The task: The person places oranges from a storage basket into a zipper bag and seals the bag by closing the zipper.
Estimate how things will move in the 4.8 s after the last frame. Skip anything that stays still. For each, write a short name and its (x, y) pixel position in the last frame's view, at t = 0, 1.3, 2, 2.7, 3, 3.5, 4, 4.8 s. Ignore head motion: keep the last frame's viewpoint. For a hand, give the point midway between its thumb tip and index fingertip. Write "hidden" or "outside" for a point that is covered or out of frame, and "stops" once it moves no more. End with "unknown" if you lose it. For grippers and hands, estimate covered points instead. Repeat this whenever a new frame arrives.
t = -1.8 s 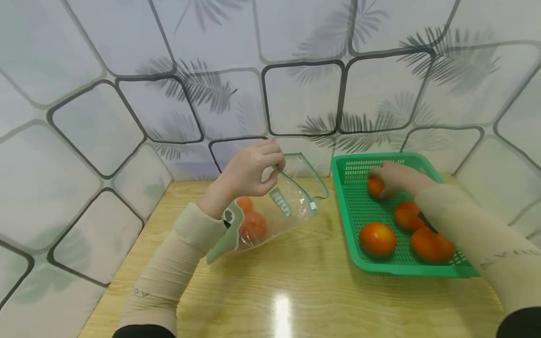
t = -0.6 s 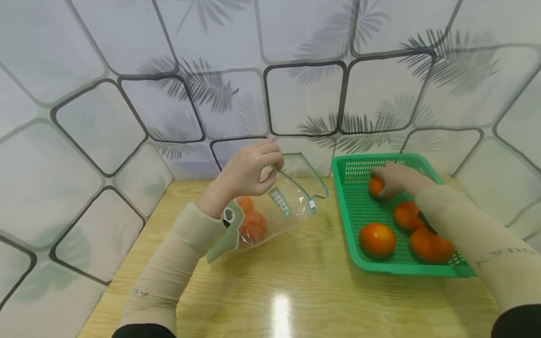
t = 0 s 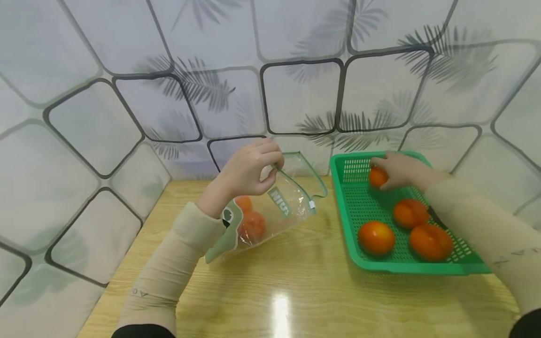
orange: (380, 177) (371, 169) (357, 175) (341, 180) (334, 182) (327, 183) (322, 185) (319, 186)
right hand: (375, 176) (366, 171) (353, 178) (338, 182) (332, 184) (324, 186) (320, 187) (316, 190)

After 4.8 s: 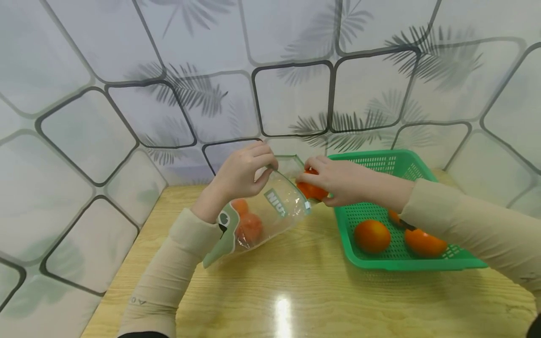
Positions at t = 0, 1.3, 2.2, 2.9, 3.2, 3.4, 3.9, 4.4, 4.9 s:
orange: (313, 186) (271, 213) (271, 213) (269, 214) (268, 214) (269, 217) stops
left hand: (272, 168) (271, 166) (271, 165) (269, 162) stops
right hand: (309, 190) (319, 193) (340, 197) (355, 200) (362, 201) (366, 202) (380, 205) (391, 207) (396, 212)

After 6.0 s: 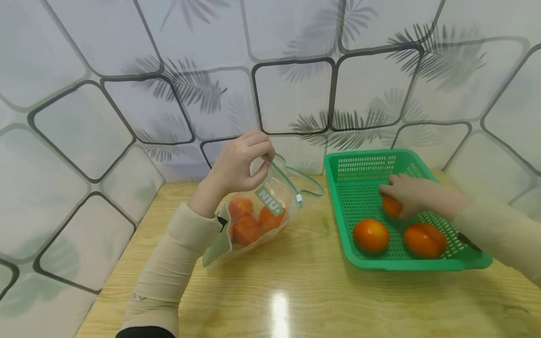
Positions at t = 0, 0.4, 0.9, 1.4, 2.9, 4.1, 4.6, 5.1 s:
orange: (396, 205) (389, 195) (375, 185) (358, 182) (324, 177) (315, 185) (312, 187) (310, 187)
right hand: (391, 207) (383, 197) (369, 189) (352, 186) (320, 180) (311, 187) (308, 190) (307, 190)

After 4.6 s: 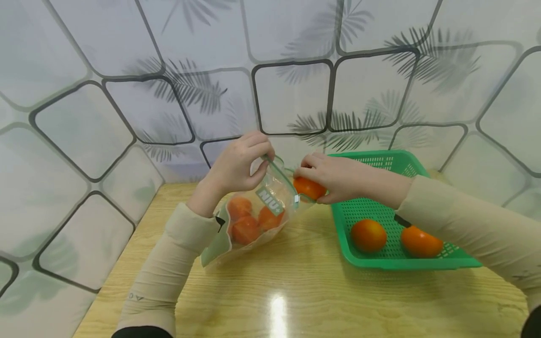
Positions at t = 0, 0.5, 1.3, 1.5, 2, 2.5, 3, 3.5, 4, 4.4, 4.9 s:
orange: (310, 186) (308, 186) (296, 197) (291, 204) stops
right hand: (306, 190) (305, 189) (305, 189) (307, 190) (317, 191) (329, 195) (339, 205) (347, 213) (352, 224) (355, 232) (360, 240)

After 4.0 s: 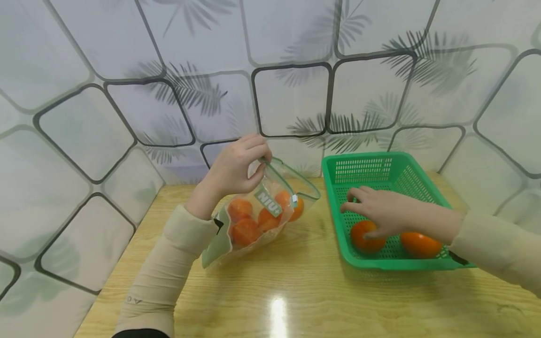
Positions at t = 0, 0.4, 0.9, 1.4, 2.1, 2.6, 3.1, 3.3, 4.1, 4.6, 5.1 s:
orange: (368, 238) (368, 238) (368, 238) (367, 238) (368, 237) (366, 234) (362, 222) (359, 216) (347, 193) (335, 185) (326, 178)
right hand: (351, 225) (354, 233) (359, 241) (360, 242) (362, 242) (362, 239) (357, 226) (356, 219) (343, 198) (331, 190) (322, 185)

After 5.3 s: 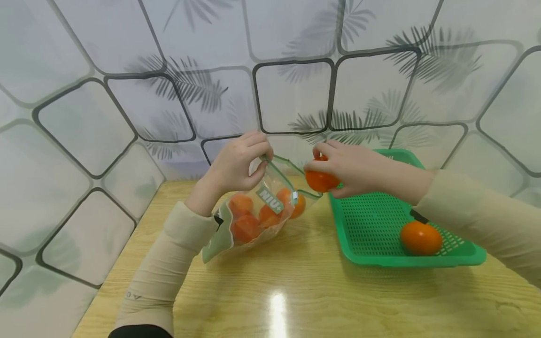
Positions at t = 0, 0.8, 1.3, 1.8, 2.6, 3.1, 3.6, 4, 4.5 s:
orange: (323, 176) (306, 174) (299, 175) (294, 178) (294, 181) (301, 185) stops
right hand: (320, 183) (302, 182) (293, 182) (291, 181) (298, 176) (302, 178) (307, 180) (321, 182) (337, 186)

